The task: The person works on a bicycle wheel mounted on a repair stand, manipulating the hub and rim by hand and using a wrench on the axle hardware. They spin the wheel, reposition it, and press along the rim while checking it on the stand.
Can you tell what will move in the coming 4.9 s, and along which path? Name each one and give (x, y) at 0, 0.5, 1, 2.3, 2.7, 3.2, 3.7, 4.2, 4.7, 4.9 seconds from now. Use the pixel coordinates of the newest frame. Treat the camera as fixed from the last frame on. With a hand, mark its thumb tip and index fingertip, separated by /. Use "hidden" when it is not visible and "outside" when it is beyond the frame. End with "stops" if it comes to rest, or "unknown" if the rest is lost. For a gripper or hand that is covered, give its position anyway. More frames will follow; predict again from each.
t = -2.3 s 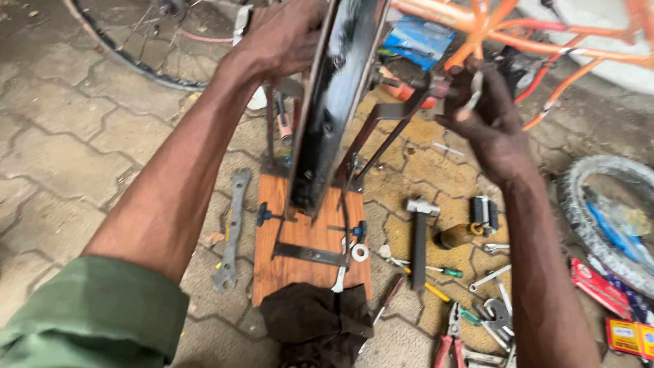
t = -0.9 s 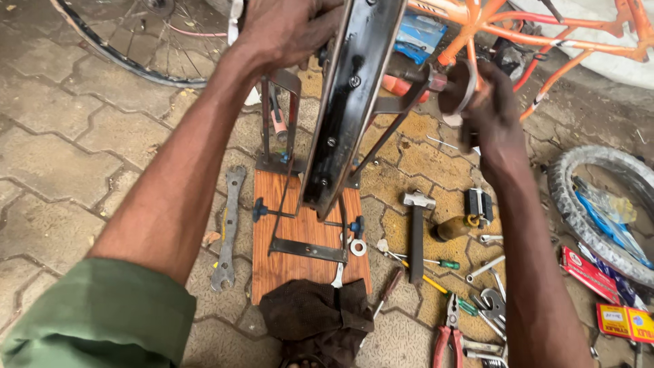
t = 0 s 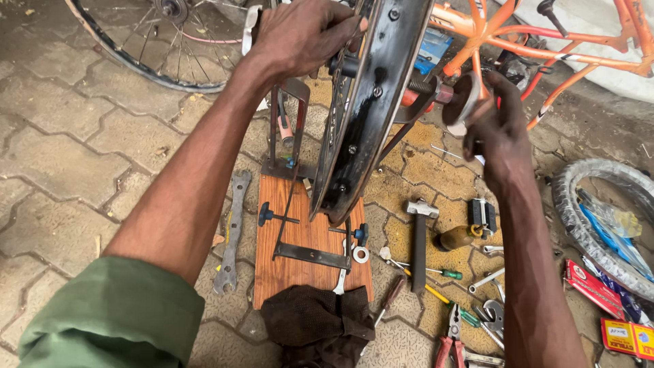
black bicycle wheel rim with spokes: (370, 82) (368, 80) (373, 78) (374, 84) (376, 80) (379, 77) (376, 77) (386, 68) (383, 66) (392, 67)
large scalloped metal clamp knob: (462, 99) (460, 98) (461, 99) (453, 102) (453, 98) (454, 95) (450, 89) hidden hidden hidden
left hand: (359, 26)/(346, 47) (357, 28)/(345, 46) (354, 24)/(340, 49) (349, 24)/(328, 47) (349, 23)/(332, 47) (347, 23)/(333, 45) (349, 17)/(333, 36) (355, 23)/(344, 27) (350, 63)/(345, 45) (343, 88)/(358, 52)
right hand: (458, 122)/(495, 69) (465, 108)/(487, 68) (457, 120)/(480, 67) (477, 91)/(475, 76) (471, 93)/(472, 65) (462, 84)/(449, 83) (474, 51)/(445, 78) (451, 42)/(439, 74) (455, 38)/(440, 67) (450, 47)/(440, 75)

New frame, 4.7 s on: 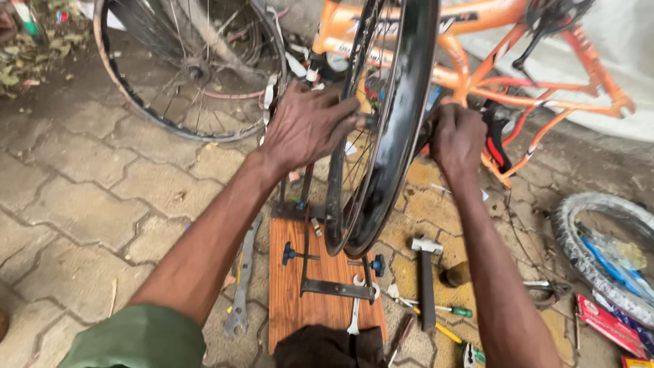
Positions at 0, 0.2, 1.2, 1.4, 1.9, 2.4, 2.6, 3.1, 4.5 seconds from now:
black bicycle wheel rim with spokes: (388, 125) (396, 127) (389, 136) stops
left hand: (360, 124)/(354, 108) (355, 144)/(367, 116) (282, 196)/(308, 207) (317, 215)/(323, 217) (363, 262)/(347, 255) (349, 257)/(342, 252) (311, 181)/(323, 164) (316, 116)/(317, 128) (334, 130)/(337, 123)
right hand: (448, 99)/(436, 121) (444, 106)/(437, 128) (435, 116)/(434, 133) (433, 119)/(433, 136) (436, 120)/(434, 133) (441, 117)/(434, 129) (450, 117)/(450, 116) (412, 140)/(416, 144) (353, 315)/(361, 311)

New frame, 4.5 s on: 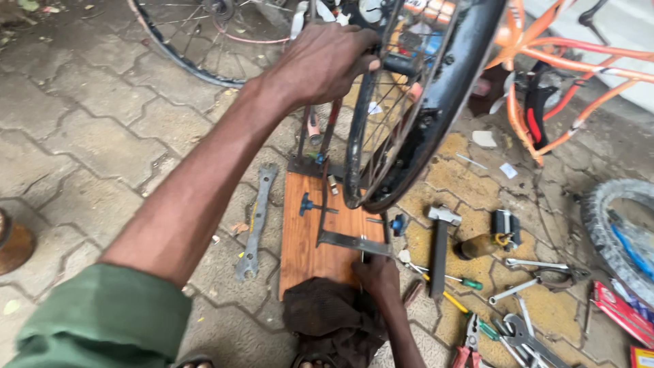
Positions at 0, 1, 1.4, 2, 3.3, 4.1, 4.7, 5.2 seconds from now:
silver open-ended wrench: (363, 256) (484, 129) (491, 115) (516, 88) hidden (509, 50) (504, 68) (501, 82)
left hand: (362, 57)/(365, 51) (385, 71)/(404, 10) (382, 73)/(393, 15) (384, 79)/(394, 24) (388, 73)/(395, 20) (377, 70)/(392, 25) (373, 67)/(390, 26) (371, 64)/(389, 24)
right hand: (359, 266)/(367, 263) (468, 110)/(466, 113) (457, 102)/(462, 101) (487, 95)/(471, 106) (432, 126)/(419, 138) (471, 69)/(475, 63) (447, 86)/(450, 75) (508, 98)/(521, 83)

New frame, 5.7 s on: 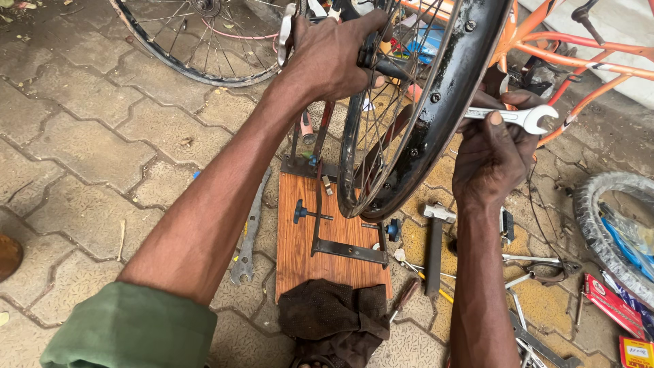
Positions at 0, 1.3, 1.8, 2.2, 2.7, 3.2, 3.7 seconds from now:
silver open-ended wrench: (501, 116) (495, 121) (458, 138) (474, 110) (496, 72) (521, 20) (448, 60)
left hand: (368, 77)/(384, 25) (370, 77)/(385, 32) (369, 84)/(388, 45) (370, 79)/(391, 41) (369, 76)/(388, 26) (370, 79)/(391, 27) (243, 169)/(248, 157)
right hand: (495, 115)/(514, 97) (478, 114)/(507, 108) (445, 121)/(461, 112) (422, 132)/(434, 113) (477, 65)/(474, 65) (485, 34)/(478, 26) (491, 39)/(474, 47)

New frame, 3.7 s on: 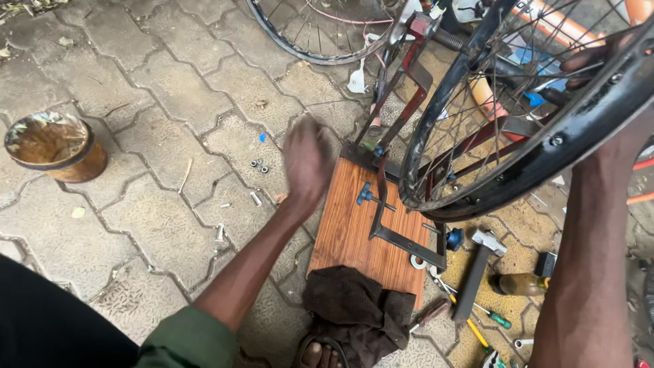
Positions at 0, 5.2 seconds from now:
black bicycle wheel rim with spokes: (526, 87) (545, 86)
right hand: (627, 62)/(601, 68) (539, 29)/(539, 59)

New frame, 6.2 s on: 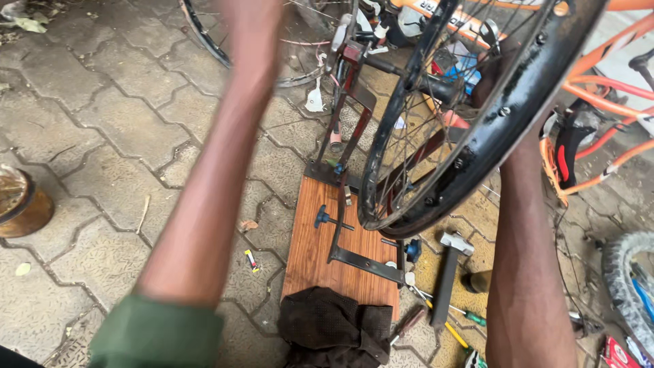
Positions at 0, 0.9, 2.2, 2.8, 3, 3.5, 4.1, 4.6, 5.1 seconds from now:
black bicycle wheel rim with spokes: (465, 97) (465, 111) (450, 120) (454, 129) stops
silver open-ended wrench: hidden hidden hidden hidden (517, 236) (398, 352) stops
dark brown cloth rag: (335, 326) (335, 326) (335, 326) (335, 326) (335, 326) (335, 326) (340, 349) (326, 279) (317, 297)
left hand: outside/(268, 4) (436, 185)/(397, 97) (313, 156)/(340, 189) (310, 197)/(326, 190) (313, 195)/(333, 196) (297, 203)/(319, 210) (323, 365)/(339, 335) (306, 242)/(307, 213) (397, 228)/(400, 193)
right hand: (525, 54)/(511, 66) (516, 81)/(520, 75) (533, 77)/(538, 75) (580, 101)/(569, 107) (497, 239)/(494, 243) (455, 333)/(461, 322) (439, 336)/(460, 322) (441, 337)/(476, 321) (382, 312)/(422, 247)

